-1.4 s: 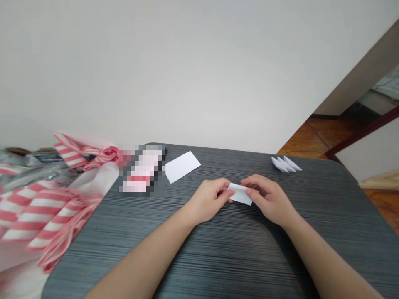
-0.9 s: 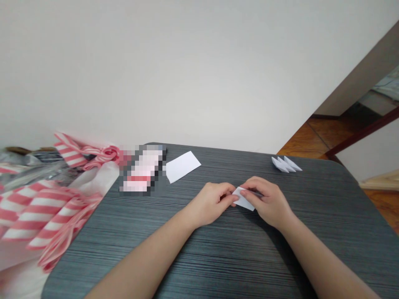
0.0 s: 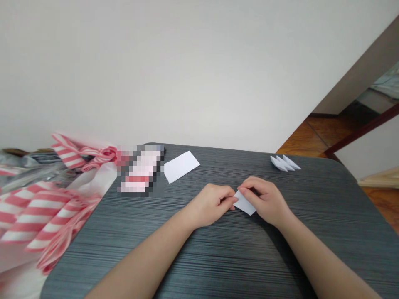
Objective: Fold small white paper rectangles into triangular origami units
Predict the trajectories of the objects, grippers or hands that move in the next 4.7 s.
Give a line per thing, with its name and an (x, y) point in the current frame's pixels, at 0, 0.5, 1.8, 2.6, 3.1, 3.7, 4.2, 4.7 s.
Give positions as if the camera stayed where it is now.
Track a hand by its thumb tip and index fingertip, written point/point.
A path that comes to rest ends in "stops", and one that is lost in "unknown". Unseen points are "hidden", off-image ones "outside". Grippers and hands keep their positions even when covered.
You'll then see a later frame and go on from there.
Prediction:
small white folded paper: (244, 202) (244, 198) (243, 194) (241, 192) (241, 188) (240, 187) (241, 187) (240, 200)
left hand: (237, 199)/(233, 209) (237, 197)/(233, 206) (235, 192)/(232, 203) (233, 189)/(230, 199) (232, 188)/(229, 197) (231, 186)/(229, 197) (235, 193)/(233, 204) (234, 194)/(233, 203)
right hand: (241, 190)/(239, 194) (243, 188)/(240, 195) (246, 186)/(246, 197) (248, 186)/(248, 195) (251, 183)/(252, 196) (252, 182)/(250, 190) (250, 184)/(248, 188) (247, 188)/(239, 187)

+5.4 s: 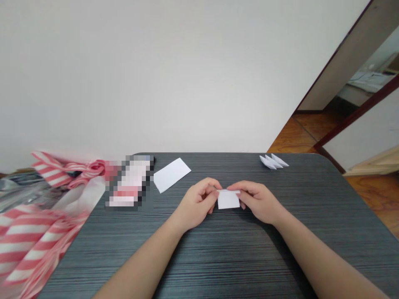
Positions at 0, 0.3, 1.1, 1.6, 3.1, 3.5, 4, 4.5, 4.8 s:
left hand: (221, 192)/(221, 191) (219, 191)/(221, 194) (222, 194)/(222, 189) (221, 193)/(223, 204) (225, 202)/(227, 212) (226, 203)/(227, 215) (225, 200)/(226, 213) (224, 198)/(225, 210) (223, 197)/(223, 209)
right hand: (236, 193)/(227, 192) (238, 194)/(227, 194) (233, 194)/(226, 191) (232, 194)/(228, 189) (228, 196)/(226, 202) (228, 195)/(227, 202) (229, 194)/(227, 201) (230, 192)/(231, 201) (231, 191)/(231, 199)

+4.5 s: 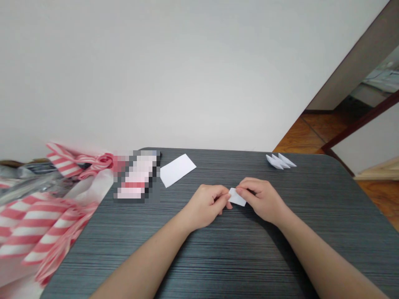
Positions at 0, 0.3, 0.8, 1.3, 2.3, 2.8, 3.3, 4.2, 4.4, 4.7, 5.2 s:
small white folded paper: (238, 197) (236, 195) (235, 193) (234, 193) (233, 205) (232, 205) (233, 200) (236, 196) (236, 197) (234, 198) (231, 192)
right hand: (237, 190)/(237, 199) (238, 189)/(237, 197) (241, 187)/(244, 198) (243, 187)/(245, 197) (235, 199)/(238, 207) (235, 197)/(237, 206) (239, 191)/(242, 200) (241, 187)/(242, 194) (241, 188)/(242, 195) (239, 191)/(238, 193) (236, 206)/(232, 202)

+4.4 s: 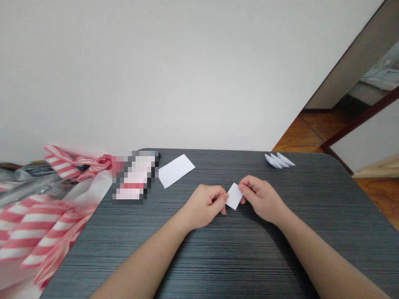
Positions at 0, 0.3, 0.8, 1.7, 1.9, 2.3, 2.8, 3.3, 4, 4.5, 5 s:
left hand: (228, 196)/(225, 211) (228, 195)/(230, 207) (227, 190)/(227, 202) (228, 194)/(225, 208) (230, 196)/(225, 210) (232, 200)/(232, 207) (229, 196)/(234, 199) (231, 200)/(236, 203) (235, 202)/(235, 204) (230, 199)/(232, 209) (231, 199)/(232, 209)
right hand: (239, 187)/(240, 194) (237, 190)/(237, 192) (235, 205)/(231, 201) (234, 199)/(234, 203) (234, 197)/(234, 202) (235, 194)/(234, 197) (235, 199)/(232, 182) (234, 197)/(234, 190) (235, 194)/(240, 196) stops

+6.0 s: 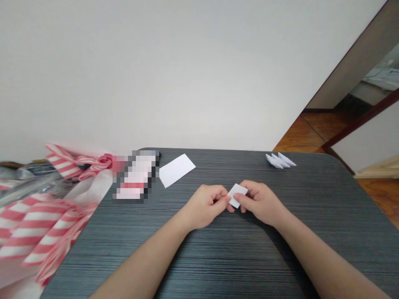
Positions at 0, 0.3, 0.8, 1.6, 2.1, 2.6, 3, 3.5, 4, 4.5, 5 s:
left hand: (231, 200)/(231, 210) (231, 202)/(230, 211) (230, 199)/(229, 210) (232, 201)/(229, 211) (232, 198)/(228, 211) (229, 197)/(225, 213) (227, 196)/(221, 212) (228, 197)/(222, 210) (228, 194)/(223, 204) stops

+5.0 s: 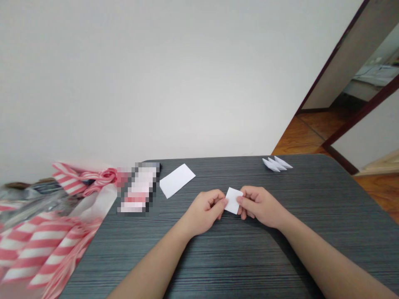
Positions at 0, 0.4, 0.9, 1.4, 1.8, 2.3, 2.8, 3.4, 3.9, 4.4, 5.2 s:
small white folded paper: (234, 200) (232, 198) (232, 201) (228, 195) stops
left hand: (228, 200)/(222, 213) (226, 198)/(223, 201) (230, 204)/(228, 205) (226, 197)/(229, 206) (225, 196)/(226, 201) (232, 206)/(229, 206) (227, 197)/(229, 203) (229, 203)/(229, 206) (227, 202)/(228, 207) (227, 201)/(227, 204) (229, 203)/(229, 207)
right hand: (234, 199)/(240, 209) (233, 201)/(237, 211) (231, 208)/(235, 211) (233, 208)/(230, 204) (233, 205)/(230, 206) (234, 200)/(236, 201) (236, 196)/(234, 201) (235, 196)/(237, 203) (236, 196)/(238, 204) (238, 198)/(233, 201) (234, 201)/(234, 208)

